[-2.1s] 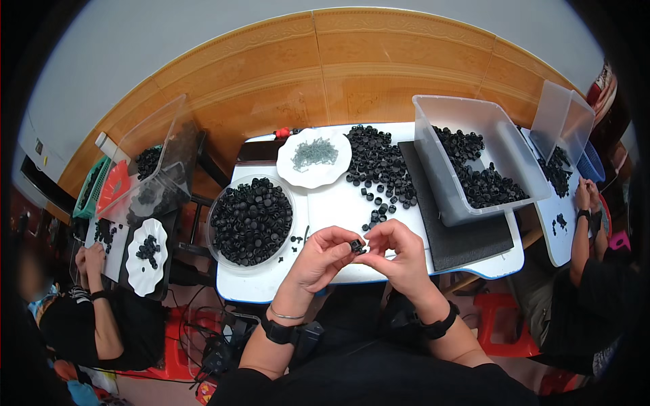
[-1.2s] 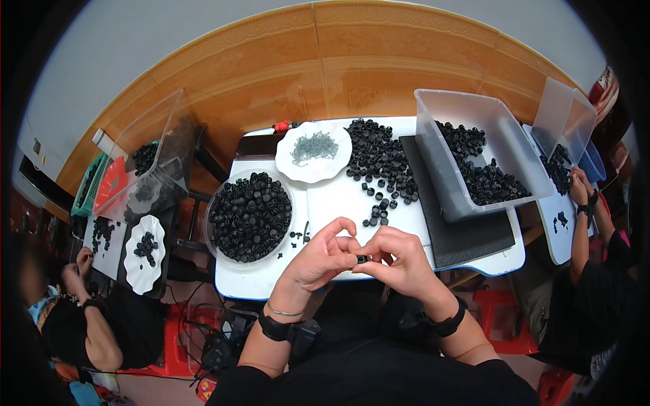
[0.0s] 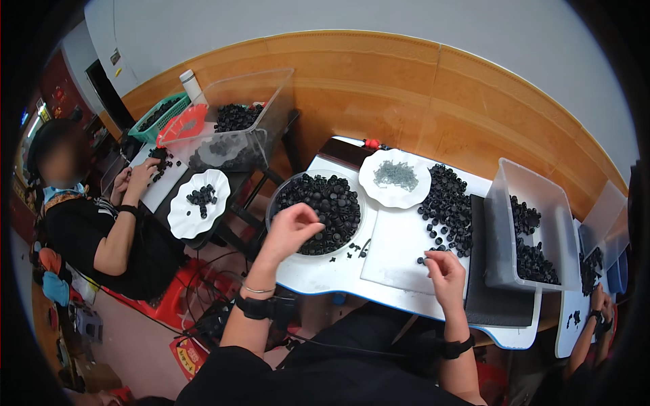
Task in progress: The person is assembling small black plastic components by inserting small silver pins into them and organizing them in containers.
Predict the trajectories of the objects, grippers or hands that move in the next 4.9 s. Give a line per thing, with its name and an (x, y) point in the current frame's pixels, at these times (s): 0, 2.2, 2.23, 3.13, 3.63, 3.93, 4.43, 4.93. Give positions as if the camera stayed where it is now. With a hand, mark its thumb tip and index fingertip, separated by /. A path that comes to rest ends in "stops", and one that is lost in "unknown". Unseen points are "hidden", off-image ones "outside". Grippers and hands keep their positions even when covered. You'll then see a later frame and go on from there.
small black plastic insert: hidden hidden hidden (418, 254) (421, 258) (422, 258) (430, 264) (432, 265)
left hand: (320, 228)/(315, 224) (402, 238)/(401, 231) (401, 237)/(401, 230) (403, 246)/(399, 235) (412, 255)/(409, 244) (414, 257)/(416, 245) (419, 248)/(425, 236) (417, 231)/(420, 228)
right hand: (428, 261)/(427, 255) (443, 219)/(445, 212) (443, 219)/(445, 212) (415, 261)/(420, 252) (420, 264)/(424, 257) (422, 264)/(426, 258) (430, 268)/(433, 263) (431, 270)/(437, 263)

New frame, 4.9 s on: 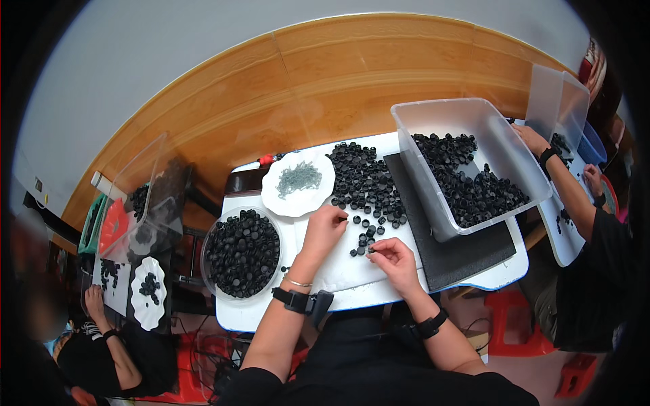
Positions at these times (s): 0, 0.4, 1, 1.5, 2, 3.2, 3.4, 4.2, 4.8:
small black plastic insert: (371, 251) (354, 256) (338, 269) (339, 272) hidden hidden hidden hidden hidden
black plastic cap: (343, 218) (336, 253) (334, 266) (333, 272) (338, 273) (341, 281) (351, 282) hidden hidden
left hand: (344, 223)/(345, 219) (326, 253)/(327, 252) (323, 268)/(328, 255) (324, 274)/(330, 260) (330, 277)/(333, 266) (333, 281)/(327, 271) (341, 281)/(336, 270) (223, 241)/(218, 240) (303, 190)/(306, 187)
right hand: (372, 256)/(375, 247) (356, 263)/(359, 252) (341, 276)/(343, 265) (341, 281)/(342, 271) (343, 286)/(344, 276) (341, 295)/(341, 275) (344, 291)/(344, 276) (379, 240)/(376, 236) (382, 242)/(381, 240)

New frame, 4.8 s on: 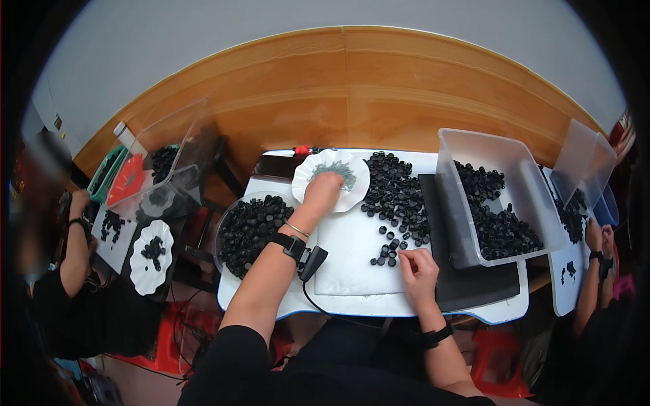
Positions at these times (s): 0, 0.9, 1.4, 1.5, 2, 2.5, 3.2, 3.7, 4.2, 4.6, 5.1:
black plastic cap: hidden hidden (373, 229) (358, 221) (331, 216) (331, 216) (331, 216) (331, 216) (334, 213) (336, 210) (348, 218)
small black plastic insert: hidden hidden hidden hidden hidden (370, 253) (369, 259) (409, 248) (405, 252) stops
left hand: (334, 188)/(338, 186) (342, 200)/(343, 196) (352, 244)/(352, 240) (352, 245)/(352, 241) (348, 243)/(347, 238) (353, 250)/(351, 245) (363, 261)/(364, 257) (335, 219)/(328, 212) (345, 227)/(337, 219) (341, 223)/(328, 214) (348, 221)/(346, 215)
right hand: (402, 256)/(402, 254) (406, 253)/(406, 250) (397, 235)/(395, 227) (404, 231)/(402, 222) (383, 261)/(382, 253) (370, 259)/(370, 246) (369, 265)/(374, 258) (404, 254)/(409, 247) stops

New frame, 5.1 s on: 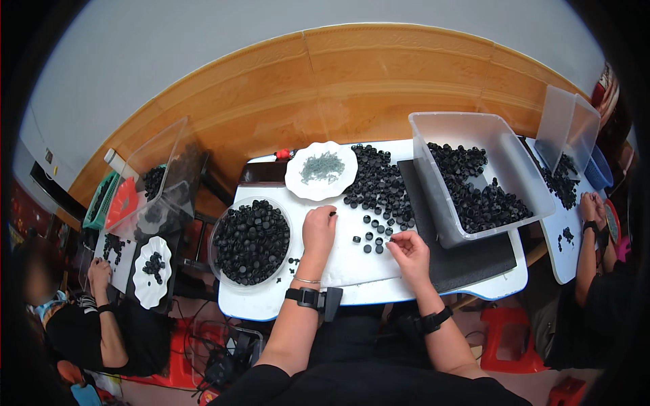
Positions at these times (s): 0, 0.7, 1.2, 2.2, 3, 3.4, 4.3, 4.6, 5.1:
black plastic cap: (332, 213) (343, 254) (337, 272) (343, 276) (343, 284) (342, 288) hidden hidden hidden
small black plastic insert: (390, 241) (369, 254) (350, 275) (351, 277) hidden hidden hidden hidden hidden
left hand: (334, 216)/(331, 211) (343, 259)/(348, 243) (336, 276)/(338, 259) (338, 274)/(343, 265) (339, 281)/(334, 263) (340, 285)/(334, 266) (247, 240)/(243, 236) (316, 200)/(315, 195) (334, 195)/(336, 193)
right hand: (388, 244)/(393, 238) (370, 260)/(373, 249) (350, 281)/(353, 271) (351, 284)/(355, 273) (346, 293)/(347, 276) (345, 292)/(346, 279) (395, 240)/(394, 231) (394, 244)/(394, 238) (389, 246)/(389, 242)

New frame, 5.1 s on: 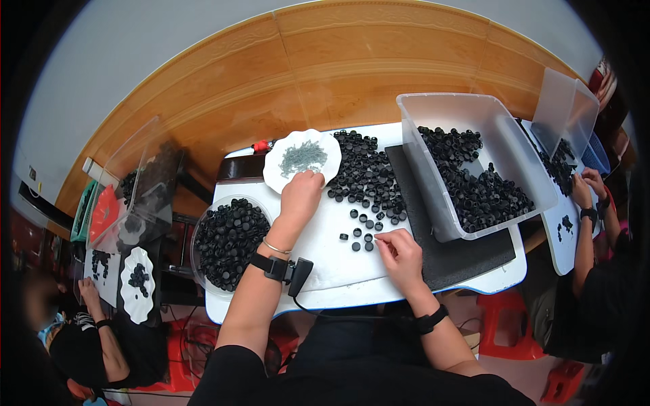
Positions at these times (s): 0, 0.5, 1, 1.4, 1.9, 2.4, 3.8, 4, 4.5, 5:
white scalloped plate of pins: (302, 161) (300, 166) (294, 177) stops
left hand: (317, 188)/(320, 186) (305, 200)/(307, 197) (305, 220)/(307, 211) (357, 233)/(354, 215) (363, 201)/(360, 196) (361, 204)/(355, 197) (354, 210)/(347, 203) (357, 213)/(351, 205) stops
right hand: (380, 242)/(380, 237) (378, 243)/(378, 239) (363, 264)/(383, 208) (359, 237)/(373, 188) (367, 208)/(361, 185) (373, 190)/(370, 179) (379, 186)/(381, 176) (367, 159)/(369, 153) (388, 195)/(392, 178) (380, 190)/(381, 175)

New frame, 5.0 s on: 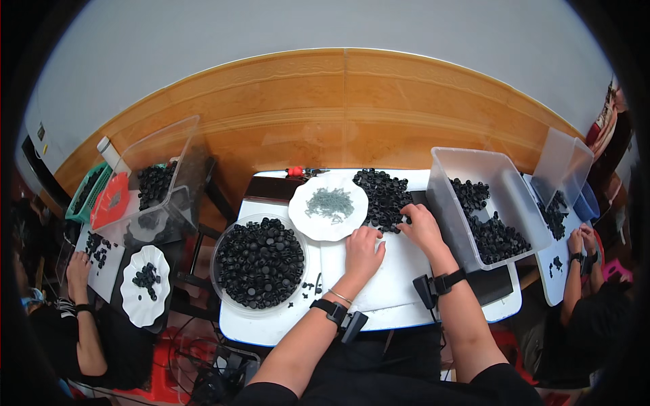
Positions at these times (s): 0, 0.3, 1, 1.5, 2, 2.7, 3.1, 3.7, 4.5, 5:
handful of black plastic caps: hidden hidden hidden hidden hidden hidden (456, 205) (464, 199) (408, 206) (383, 231)
left hand: (382, 244)/(379, 238) (382, 247)/(378, 240) (380, 310)/(385, 274) (373, 298)/(375, 278) (362, 282)/(357, 285) (370, 295)/(367, 290) (371, 296)/(369, 291) (370, 296)/(368, 290) (377, 289)/(373, 283) (394, 282)/(393, 275)
right hand: (402, 228)/(405, 215) (400, 276)/(402, 257) (398, 304)/(396, 278) (402, 305)/(398, 286) (509, 231)/(502, 214) (459, 215)/(457, 195) (448, 220)/(451, 199) (461, 209)/(458, 204) (400, 215)/(397, 204) (385, 244)/(380, 226)

